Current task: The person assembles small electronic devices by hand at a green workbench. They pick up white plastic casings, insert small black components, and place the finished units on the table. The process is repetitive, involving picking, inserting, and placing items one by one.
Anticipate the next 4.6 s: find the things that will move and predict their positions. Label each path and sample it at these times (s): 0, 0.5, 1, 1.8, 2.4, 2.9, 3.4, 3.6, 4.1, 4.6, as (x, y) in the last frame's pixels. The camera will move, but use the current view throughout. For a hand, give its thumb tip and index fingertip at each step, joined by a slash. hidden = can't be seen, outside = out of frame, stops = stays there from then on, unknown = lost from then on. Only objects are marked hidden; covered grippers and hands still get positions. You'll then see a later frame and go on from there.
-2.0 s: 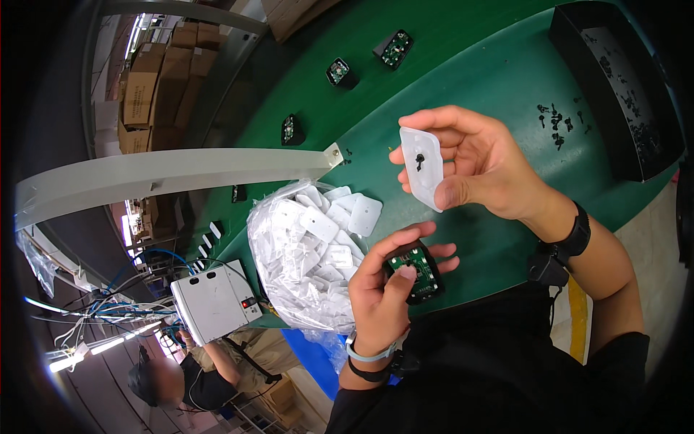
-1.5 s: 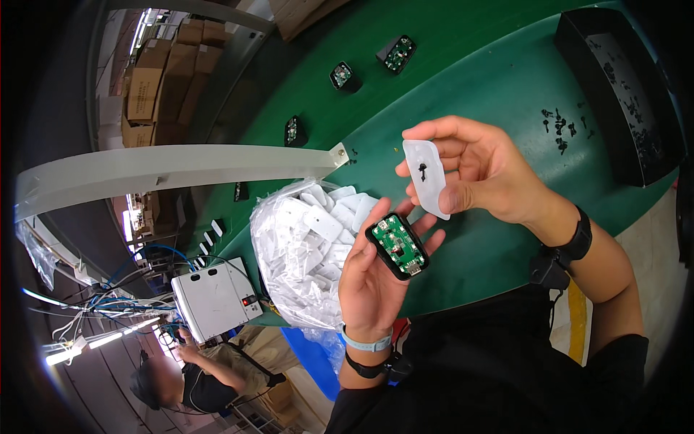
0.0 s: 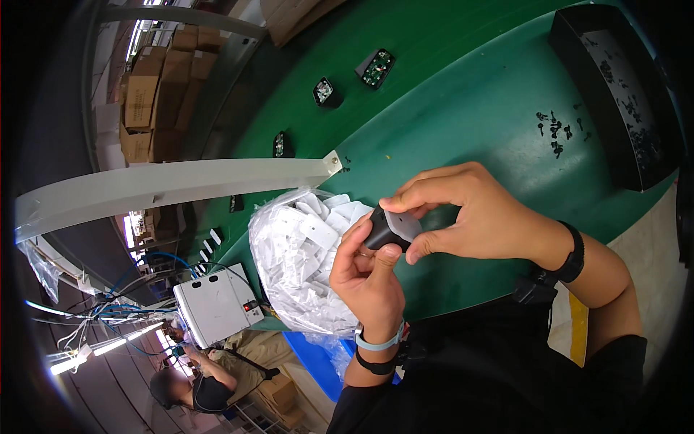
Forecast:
white plastic cover: (402, 225) (389, 220) (389, 86) (386, 68) stops
black housing with circuit board: (383, 230) (376, 229) (386, 98) hidden hidden hidden hidden hidden hidden hidden
white plastic cover: hidden hidden hidden hidden (316, 240) (377, 335) (388, 346) (390, 345) (392, 357) (388, 397)
small black button piece: hidden hidden hidden hidden hidden hidden (387, 350) (382, 351) (385, 378) (387, 403)
left hand: (394, 244)/(364, 221) (387, 243)/(354, 220) (378, 222)/(355, 189) (346, 266)/(331, 256) (330, 240)/(316, 245) (348, 339)/(369, 303) (357, 343)/(392, 315) (368, 339)/(390, 320) (371, 345)/(403, 340) (392, 399)/(396, 390)
right hand: (412, 257)/(387, 205) (408, 254)/(392, 211) (404, 116)/(405, 91) (546, 127)/(549, 119) (564, 136)/(564, 134) (539, 113)/(543, 111) (398, 349)/(392, 351) (396, 352)/(388, 352) (396, 359)/(393, 345) (394, 410)/(396, 393)

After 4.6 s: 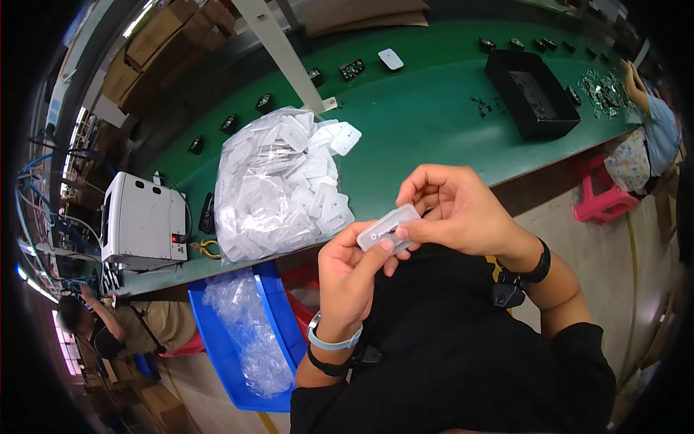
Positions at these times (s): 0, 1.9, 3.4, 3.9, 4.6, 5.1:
white plastic cover: (388, 229) (393, 97) (408, 89) (398, 40) (380, 44) (380, 44)
black housing with circuit board: (196, 144) (180, 124) (393, 106) (406, 60) hidden hidden
white plastic cover: hidden hidden hidden (342, 137) (361, 143) (376, 158)
small black button piece: (391, 230) (412, 128) hidden hidden hidden hidden
left hand: (389, 242)/(394, 227) (170, 140)/(175, 122) (394, 118)/(384, 109) (360, 157)/(350, 140) (356, 147)/(355, 128) (372, 157)/(375, 142)
right hand: (402, 231)/(401, 208) (429, 137)/(405, 113) (412, 110)/(414, 99) (408, 60)/(418, 50) (489, 114)/(490, 113) (481, 108)/(481, 107)

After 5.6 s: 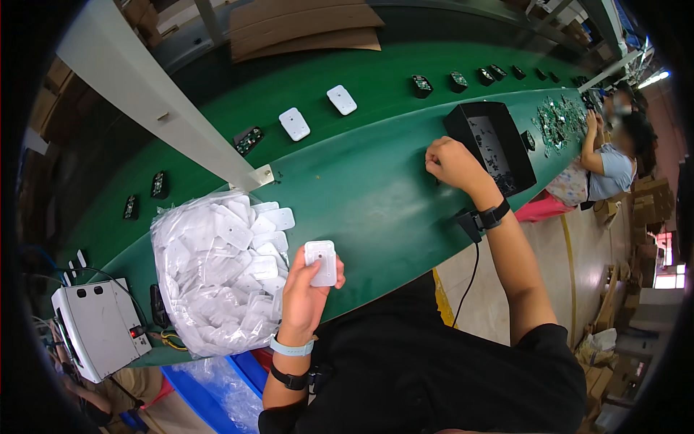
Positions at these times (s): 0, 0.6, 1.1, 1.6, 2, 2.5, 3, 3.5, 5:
white plastic cover: (320, 263) (356, 244) (349, 248) (358, 251) (358, 257) (364, 269) (361, 280) (351, 271) (357, 238)
black housing with circuit board: (131, 207) (131, 207) (131, 207) (131, 207) (131, 207) (131, 207) (131, 207) (131, 207) (218, 263)
small black button piece: hidden (363, 236) (354, 242) (364, 247) (362, 254) (369, 269) (369, 286) (355, 272) (360, 233)
left hand: (321, 263)/(326, 248) (362, 252)/(345, 222) (354, 251)/(339, 230) (364, 261)/(342, 222) (366, 270)/(341, 231) (372, 283)/(356, 249) (364, 290)/(358, 271) (346, 278)/(351, 268) (206, 281)/(187, 239)
right hand: (432, 162)/(434, 162) (371, 239)/(374, 231) (365, 239)/(370, 232) (371, 247)/(375, 239) (374, 255)/(376, 248) (382, 269)/(385, 264) (375, 288)/(375, 271) (360, 303)/(353, 253) (378, 250)/(355, 208)

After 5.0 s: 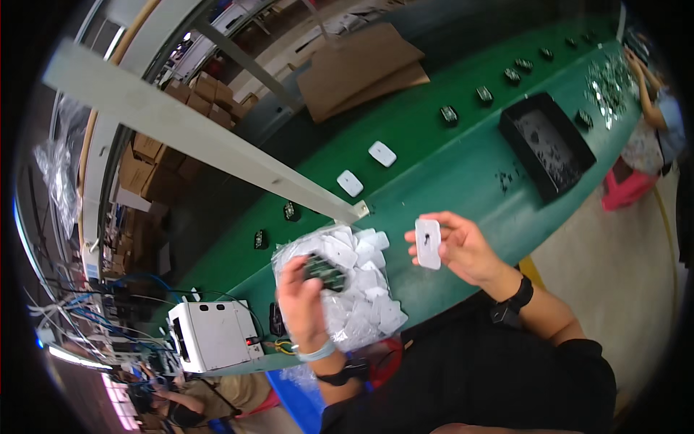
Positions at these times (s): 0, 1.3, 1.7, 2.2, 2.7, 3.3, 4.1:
white plastic cover: (428, 243) (417, 197) (402, 146) (383, 158) stops
black housing with circuit board: (324, 272) (408, 204) (406, 153) hidden hidden hidden hidden
white plastic cover: hidden hidden hidden hidden (336, 239) (379, 256) (402, 264)
small black button piece: hidden hidden hidden hidden hidden (429, 237) (404, 268)
left hand: (314, 282)/(300, 255) (412, 226)/(401, 208) (362, 274)/(351, 264) (348, 267)/(337, 252) (345, 260)/(340, 248) (375, 260)/(355, 242) (408, 275)/(399, 253)
right hand: (439, 249)/(421, 219) (422, 212)/(424, 202) (407, 160)/(410, 146) (521, 178)/(521, 176) (511, 168)/(508, 165) (437, 234)/(438, 226) (414, 267)/(417, 265)

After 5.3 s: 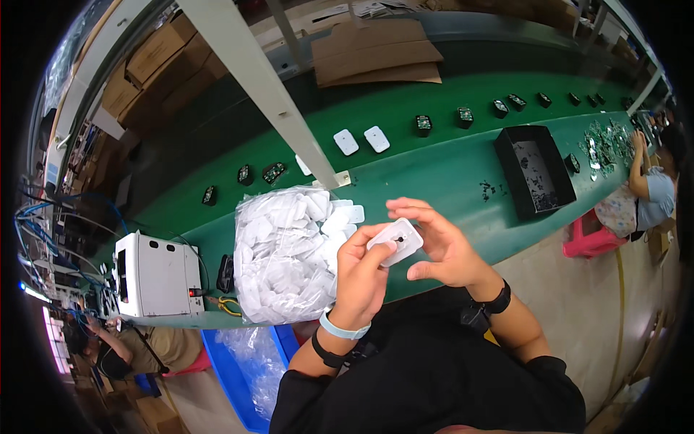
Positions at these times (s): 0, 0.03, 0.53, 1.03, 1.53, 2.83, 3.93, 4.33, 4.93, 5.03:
white plastic cover: (395, 242) (394, 240) (430, 214) (419, 213) (424, 233) (417, 212) (332, 243) (309, 235) (208, 210) (192, 206)
black housing with circuit board: (209, 195) (209, 195) (195, 193) (183, 191) (380, 242) (403, 212) (329, 225) (309, 221) (207, 221) hidden
small black button piece: (399, 240) (398, 238) (430, 209) (423, 204) (429, 225) hidden hidden hidden hidden hidden
left hand: (391, 242)/(394, 228) (389, 240)/(393, 227) (214, 186)/(209, 182) (183, 194)/(177, 191) (382, 250)/(378, 217) (409, 226)/(399, 195) (328, 249)/(321, 226) (296, 245)/(287, 230) (207, 208)/(208, 214) (190, 205)/(188, 210)
right hand: (406, 259)/(400, 213) (405, 262)/(399, 212) (441, 221)/(426, 186) (436, 214)/(414, 182) (436, 240)/(422, 200) (416, 217)/(427, 205) (337, 238)/(332, 222) (329, 237)/(323, 217) (485, 221)/(485, 223) (491, 209)/(492, 210)

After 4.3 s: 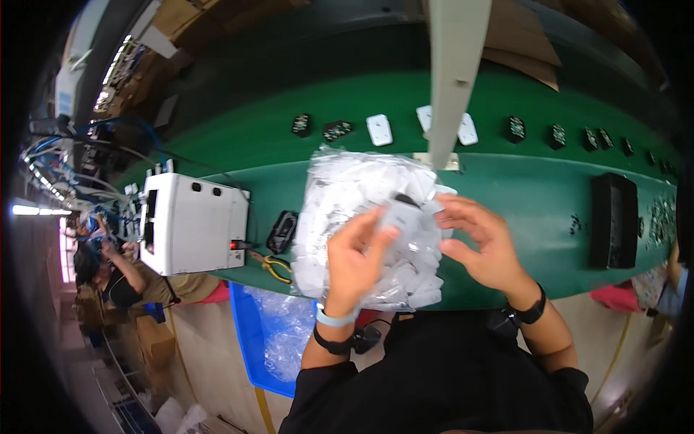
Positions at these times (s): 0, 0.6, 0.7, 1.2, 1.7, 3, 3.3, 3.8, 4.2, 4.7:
white plastic cover: (403, 221) (260, 147) (243, 140) stops
black housing with circuit board: (406, 203) (256, 158) hidden hidden hidden hidden hidden hidden hidden hidden
white plastic cover: hidden hidden hidden hidden (441, 206) (507, 254) (510, 253) (536, 261) (537, 264) (528, 274)
small black button piece: hidden hidden hidden hidden hidden hidden (535, 247) (546, 260) (545, 264) (530, 274)
left hand: (390, 232)/(382, 211) (258, 145)/(258, 152) (240, 139)/(236, 144) (425, 231)/(425, 216) (441, 220)/(444, 200) (502, 267)/(497, 250) (508, 266)/(504, 235) (530, 273)/(536, 240) (530, 269)/(535, 243) (520, 270)/(525, 262)
right hand: (443, 240)/(443, 215) (562, 252)/(560, 254) (569, 242)/(569, 243) (582, 223)/(580, 226) (540, 244)/(540, 241) (531, 247)/(533, 245) (537, 255)/(542, 252) (547, 267)/(558, 265) (549, 264)/(554, 248) (530, 291)/(546, 262)

